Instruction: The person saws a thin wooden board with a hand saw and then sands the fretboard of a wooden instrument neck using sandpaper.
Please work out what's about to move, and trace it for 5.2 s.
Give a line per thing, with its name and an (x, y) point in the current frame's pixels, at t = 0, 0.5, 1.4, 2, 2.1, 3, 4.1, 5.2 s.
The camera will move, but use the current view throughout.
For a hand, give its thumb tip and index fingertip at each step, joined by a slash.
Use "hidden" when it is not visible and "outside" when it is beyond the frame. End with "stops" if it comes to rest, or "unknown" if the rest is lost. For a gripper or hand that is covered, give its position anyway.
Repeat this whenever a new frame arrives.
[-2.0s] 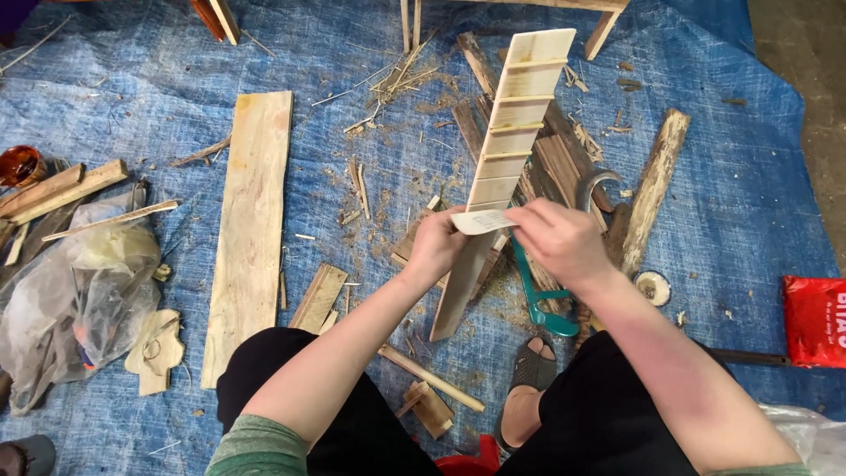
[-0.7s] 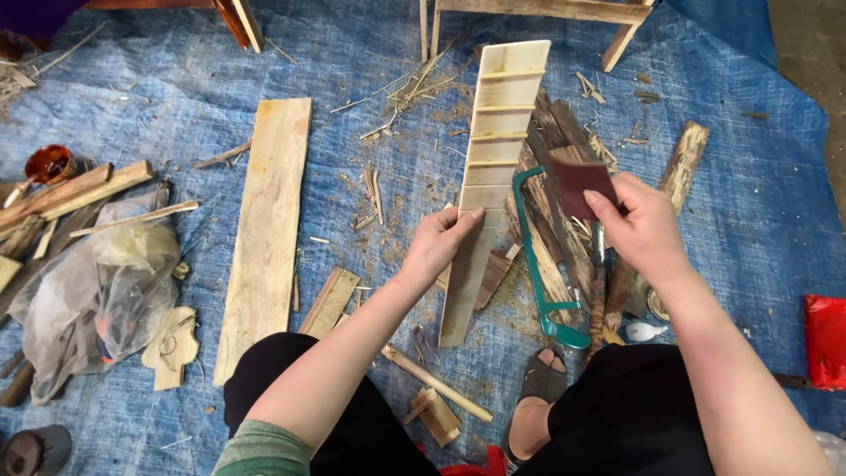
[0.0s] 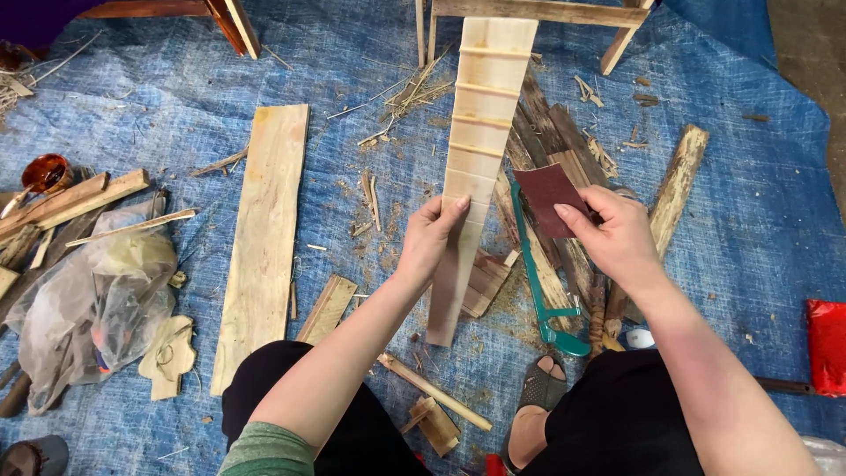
pale wooden fretboard: (471, 181) (463, 184) (462, 190) (462, 193) (479, 207) (429, 310) stops
dark red sandpaper: (551, 201) (548, 204) (483, 376) stops
green hacksaw: (534, 271) (534, 271) (534, 271) (534, 271) (534, 271) (550, 306) (663, 257) (498, 299)
left hand: (468, 200)/(467, 211) (468, 195)/(465, 204) (449, 218)/(453, 211) (451, 208)/(451, 194) (462, 224)/(456, 211) (469, 293)/(452, 269) (474, 301)/(452, 275) (474, 301)/(449, 279)
right hand: (560, 206)/(561, 209) (558, 211)/(560, 217) (543, 297)/(540, 260) (581, 261)/(575, 222) (608, 266)/(603, 229) (582, 415)/(585, 386) (692, 372)/(698, 364) (554, 376)/(556, 388)

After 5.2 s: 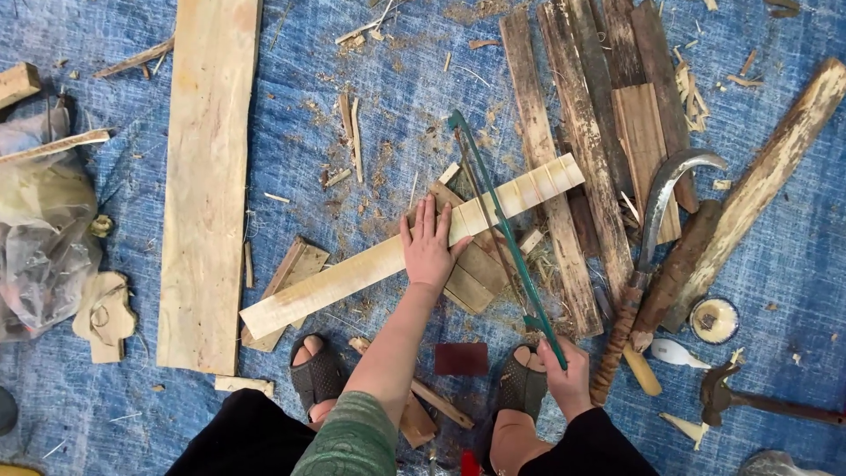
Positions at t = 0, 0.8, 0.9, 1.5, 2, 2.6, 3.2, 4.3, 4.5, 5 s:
green hacksaw: (502, 238) (500, 254) (504, 252) (512, 257) (505, 253) (504, 255) (489, 221) (498, 243) (500, 256) (514, 277)
left hand: (472, 237)/(445, 203) (452, 197)/(427, 179) (451, 197)/(426, 179) (448, 198)/(428, 186) (448, 198)/(429, 188) (444, 199)/(429, 186) (442, 199)/(429, 187) (439, 189)/(434, 196) (444, 195)/(431, 191) (459, 213)/(440, 184)
right hand: (543, 347)/(541, 357) (535, 368)/(534, 367) (538, 367)/(535, 369) (556, 372)/(554, 381) (548, 371)/(549, 379) (547, 370)/(548, 382) (531, 336)/(536, 350) (548, 361)/(548, 374) (545, 374)/(546, 382) (557, 402)/(558, 413)

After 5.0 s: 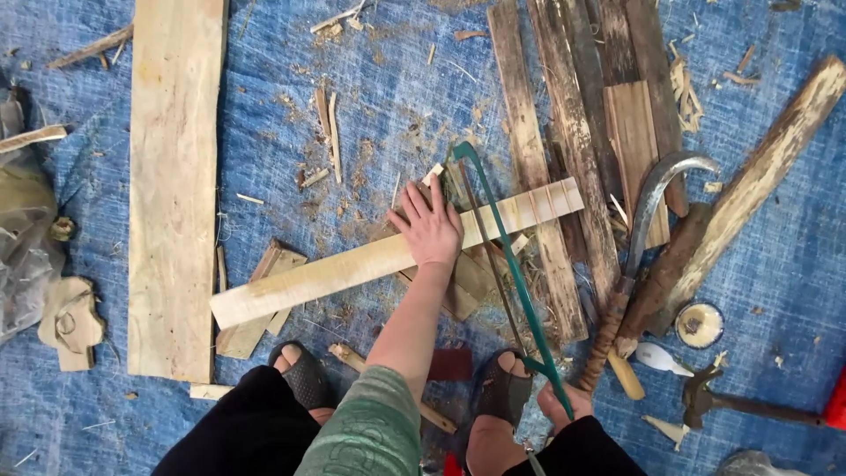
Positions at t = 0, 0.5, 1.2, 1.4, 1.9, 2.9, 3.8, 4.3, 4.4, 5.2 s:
green hacksaw: (506, 271) (498, 262) (497, 253) (490, 242) (488, 231) (493, 233) (497, 252) (493, 256) (498, 257) (489, 225)
right hand: (545, 396)/(547, 407) (534, 388)/(535, 394) (531, 374)/(529, 383) (524, 357)/(526, 367) (517, 349)/(520, 359) (521, 348)/(522, 358) (522, 363)/(527, 375) (522, 367)/(522, 373) (525, 375)/(529, 386) (527, 339)/(530, 354)

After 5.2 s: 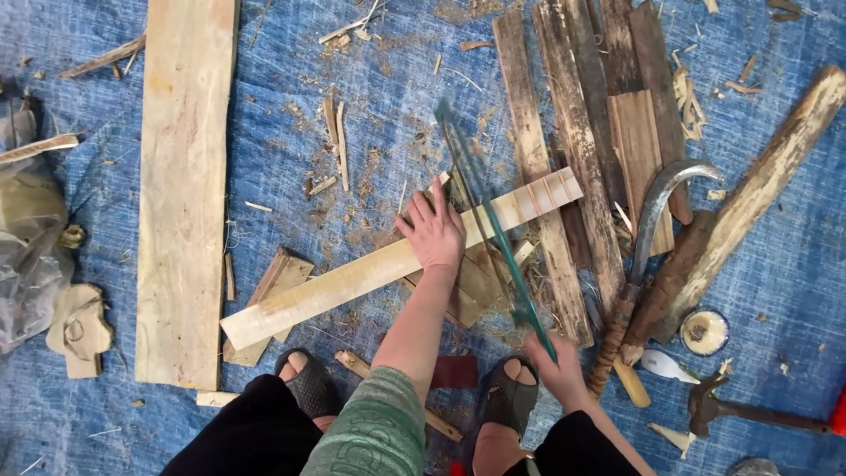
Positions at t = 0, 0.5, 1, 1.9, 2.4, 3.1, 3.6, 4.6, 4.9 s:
green hacksaw: (493, 230) (494, 225) (487, 220) (496, 238) (498, 243) (486, 224) (483, 211) (505, 246) (499, 227)
left hand: (449, 208)/(431, 176) (447, 203)/(420, 176) (448, 202)/(426, 178) (449, 201)/(427, 178) (451, 202)/(428, 179) (449, 200)/(429, 181) (452, 197)/(433, 176) (466, 214)/(447, 184) (466, 215)/(449, 184)
right hand: (531, 344)/(535, 358) (528, 345)/(529, 355) (524, 337)/(526, 347) (533, 356)/(533, 365) (533, 362)/(534, 371) (519, 329)/(526, 359) (519, 323)/(529, 354) (523, 363)/(523, 373) (523, 342)/(526, 357)

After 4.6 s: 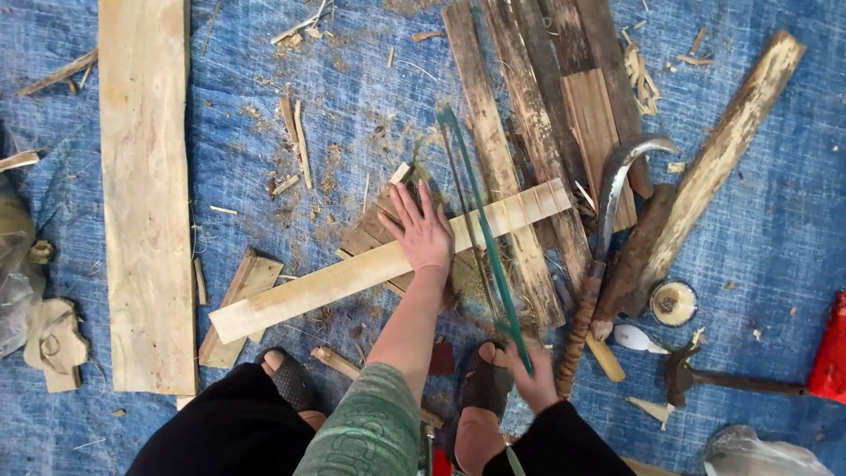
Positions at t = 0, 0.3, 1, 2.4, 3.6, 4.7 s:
green hacksaw: (481, 238) (472, 220) (461, 206) (486, 261) (488, 266) (489, 259)
right hand: (507, 352)/(508, 362) (504, 331)/(509, 346) (499, 315)/(506, 330) (521, 371)/(521, 380) (525, 374)/(526, 383) (520, 369)/(521, 374)

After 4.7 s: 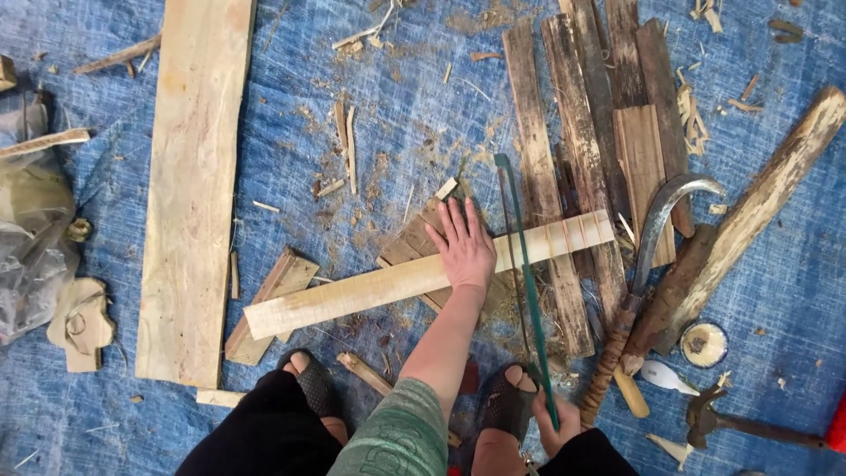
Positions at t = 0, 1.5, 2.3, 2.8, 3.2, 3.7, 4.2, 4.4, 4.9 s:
pale wooden fretboard: (431, 274) (433, 262) (430, 264) (429, 264) (441, 252) (522, 252) (548, 294) (546, 296) (548, 284)
dark red sandpaper: (469, 377) (469, 377) (469, 377) (469, 377) (469, 377) (469, 377) (490, 375) (484, 359) (473, 336)
green hacksaw: (526, 287) (538, 267) (534, 274) (572, 299) (673, 305) (628, 435) stops
left hand: (483, 230)/(465, 198) (487, 220)/(469, 188) (484, 219)/(465, 188) (490, 220)/(472, 189) (520, 231)/(512, 219) (558, 228)/(539, 210) (552, 283)/(550, 260) (546, 289)/(547, 258) (522, 309)/(528, 267)
right hand: (536, 401)/(536, 406) (537, 356)/(535, 364) (545, 367)/(546, 385) (568, 393)/(565, 404) (615, 345)/(620, 349) (510, 385)/(517, 351) (511, 372)/(509, 355) (538, 344)/(537, 341) (490, 344)/(475, 322)

